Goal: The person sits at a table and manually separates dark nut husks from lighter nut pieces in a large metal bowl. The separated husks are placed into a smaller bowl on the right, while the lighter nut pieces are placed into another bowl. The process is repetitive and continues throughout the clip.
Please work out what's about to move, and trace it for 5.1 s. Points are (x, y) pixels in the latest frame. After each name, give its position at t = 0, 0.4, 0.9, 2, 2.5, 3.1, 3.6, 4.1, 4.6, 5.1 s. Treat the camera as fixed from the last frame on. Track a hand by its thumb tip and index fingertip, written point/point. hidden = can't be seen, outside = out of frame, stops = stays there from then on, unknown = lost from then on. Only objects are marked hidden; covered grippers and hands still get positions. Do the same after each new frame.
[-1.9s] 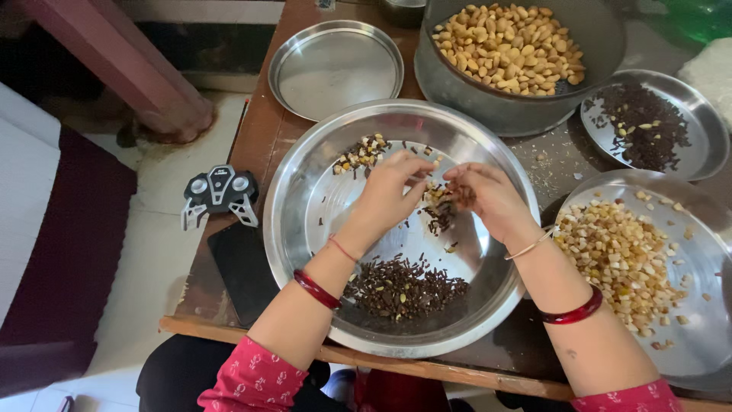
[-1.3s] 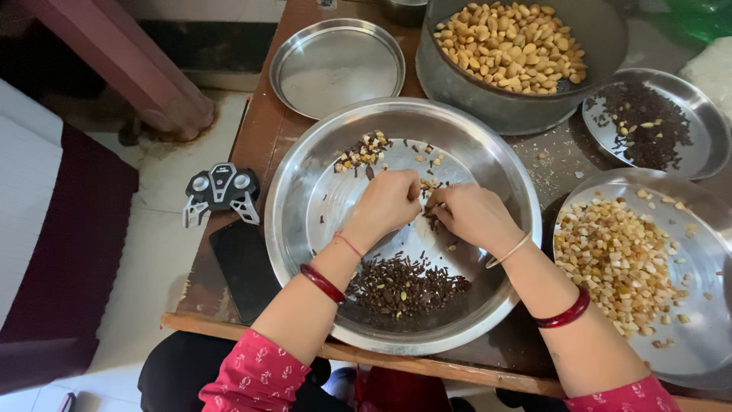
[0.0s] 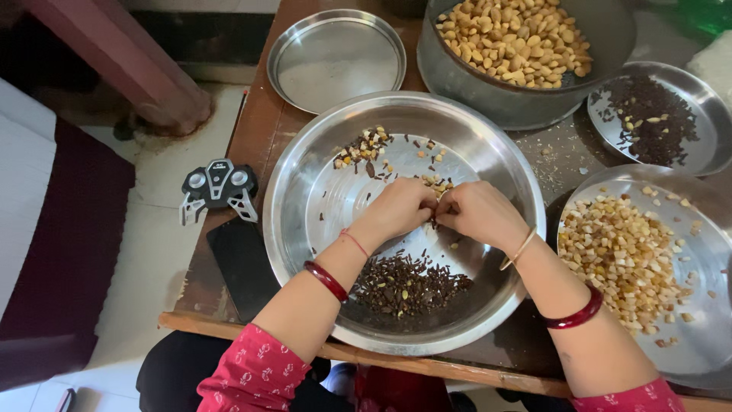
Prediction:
handful of light nut pieces: hidden hidden hidden hidden hidden hidden (502, 181) (496, 186) (489, 191) (482, 197)
left hand: (429, 212)/(434, 209) (426, 208)/(427, 207) (411, 168)/(418, 173) (422, 164)/(418, 174) (433, 191)/(433, 186) (429, 204)/(425, 195) (411, 158)/(410, 169) (437, 197)/(437, 193) (406, 153)/(408, 162) (391, 193)/(392, 189)
right hand: (441, 221)/(441, 215) (446, 214)/(447, 209) (465, 198)/(474, 193) (468, 195)/(465, 189) (453, 216)/(463, 214) (470, 206)/(475, 201) (468, 192)/(467, 190) (474, 217)/(473, 209) (460, 221)/(457, 213) (471, 179)/(466, 185)

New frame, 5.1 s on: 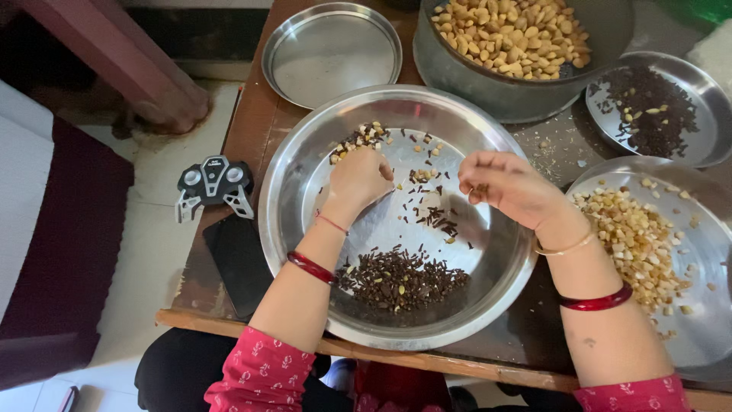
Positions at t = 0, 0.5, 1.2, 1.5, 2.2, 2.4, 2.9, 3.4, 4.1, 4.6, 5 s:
handful of light nut pieces: (479, 189) (472, 184) (438, 197) (444, 193) hidden hidden hidden hidden hidden hidden hidden
left hand: (387, 186)/(388, 182) (391, 190)/(396, 183) (428, 177)/(433, 170) (437, 184)/(466, 165) (418, 179)/(425, 177) (413, 178)/(414, 176) (403, 176)/(410, 165) (410, 182)/(411, 182) (402, 174)/(401, 171) (433, 165)/(440, 156) (400, 150)/(404, 141)
right hand: (468, 171)/(462, 177) (465, 166)/(460, 172) (462, 155)/(429, 169) (461, 151)/(439, 163) (631, 211)/(626, 199) (634, 209)/(627, 202) (433, 180)/(430, 171) (438, 172)/(441, 163) (442, 177)/(436, 168) (453, 176)/(433, 164) (446, 163)/(436, 159)

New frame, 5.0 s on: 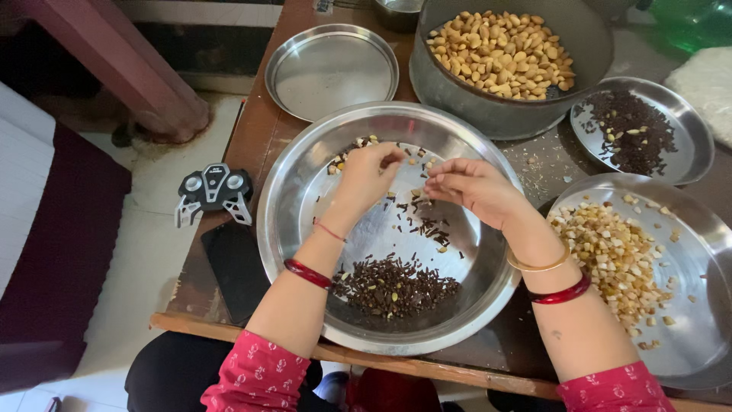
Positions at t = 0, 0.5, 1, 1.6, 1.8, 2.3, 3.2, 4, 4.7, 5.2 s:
left hand: (399, 164)/(403, 156) (389, 194)/(393, 192) (422, 185)/(425, 181) (370, 196)/(375, 196) (386, 207)/(394, 209) (403, 197)/(408, 201) (429, 220)/(430, 218) (435, 227)/(431, 219) (434, 198)/(432, 193) (421, 196)/(421, 186)
right hand: (442, 177)/(433, 174) (442, 184)/(434, 184) (439, 189)/(427, 183) (443, 191)/(437, 188) (440, 203)/(427, 200) (534, 198)/(527, 190) (453, 222)/(449, 213) (445, 224)/(449, 220) stops

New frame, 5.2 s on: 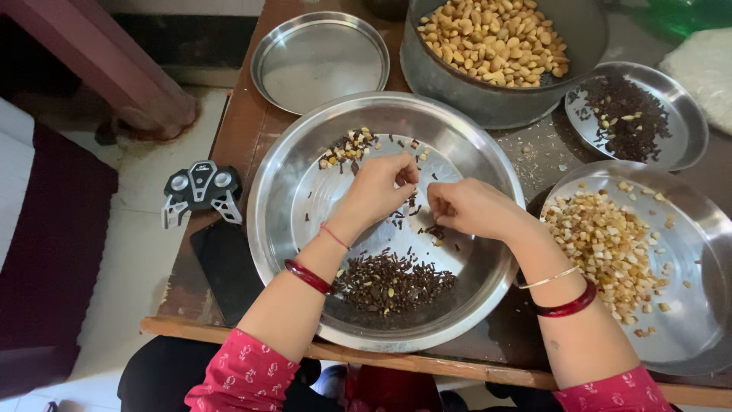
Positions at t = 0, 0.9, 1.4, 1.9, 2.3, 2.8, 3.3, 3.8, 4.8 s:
left hand: (413, 188)/(412, 178) (429, 193)/(430, 185) (408, 188)/(406, 180) (387, 217)/(393, 214) (393, 226)/(391, 221) (389, 211)/(395, 208) (382, 198)/(388, 199) (384, 200)/(389, 200) (392, 189)/(392, 185)
right hand: (439, 220)/(441, 208) (440, 185)/(431, 189) (491, 161)/(489, 150) (435, 207)/(433, 196) (416, 231)/(415, 224) (424, 214)/(416, 210) (422, 212)/(411, 203) (426, 214)/(410, 208) (417, 216)/(421, 205)

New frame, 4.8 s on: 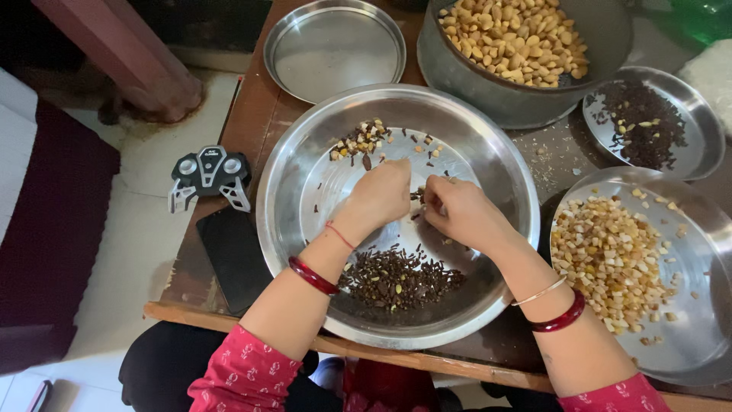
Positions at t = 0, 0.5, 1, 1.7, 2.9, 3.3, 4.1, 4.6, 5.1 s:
left hand: (402, 184)/(402, 179) (402, 201)/(406, 200) (394, 184)/(400, 181) (395, 186)/(401, 183) (393, 189)/(399, 188) (394, 190)/(400, 188) (401, 198)/(409, 201) (414, 200)/(408, 200) (410, 213)/(407, 207)
right hand: (428, 213)/(432, 202) (430, 212)/(422, 206) (412, 219)/(408, 213) (419, 206)/(419, 200) (415, 221)/(413, 217) (418, 215)/(417, 205) (503, 168)/(504, 157) (428, 214)/(426, 209) (424, 218)/(422, 212)

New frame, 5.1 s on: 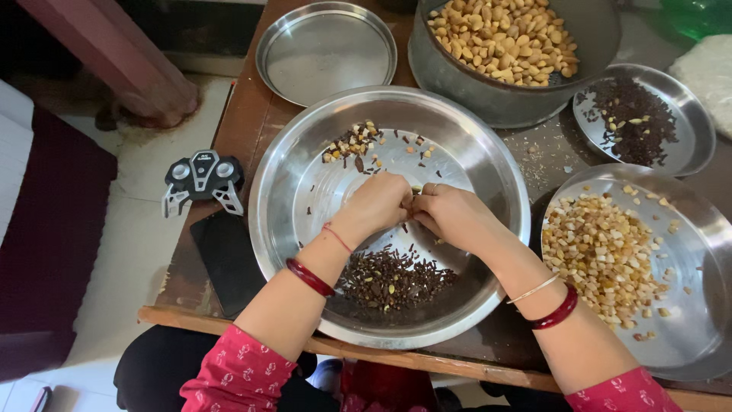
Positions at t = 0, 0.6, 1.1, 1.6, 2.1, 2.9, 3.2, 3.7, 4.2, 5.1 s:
left hand: (405, 215)/(402, 209) (401, 177)/(400, 172) (402, 182)/(402, 171) (400, 181)/(402, 175) (396, 180)/(402, 182) (395, 191)/(398, 191) (395, 189)/(399, 191) (392, 190)/(398, 192) (391, 182)/(398, 182) (416, 175)/(419, 165)
right hand: (418, 219)/(416, 213) (532, 161)/(544, 156) (443, 189)/(441, 180) (432, 187)/(430, 177) (542, 162)/(554, 156) (439, 186)/(439, 181) (442, 166)/(451, 166) (437, 168)/(443, 166) (516, 133)/(523, 131) (420, 182)/(414, 159)

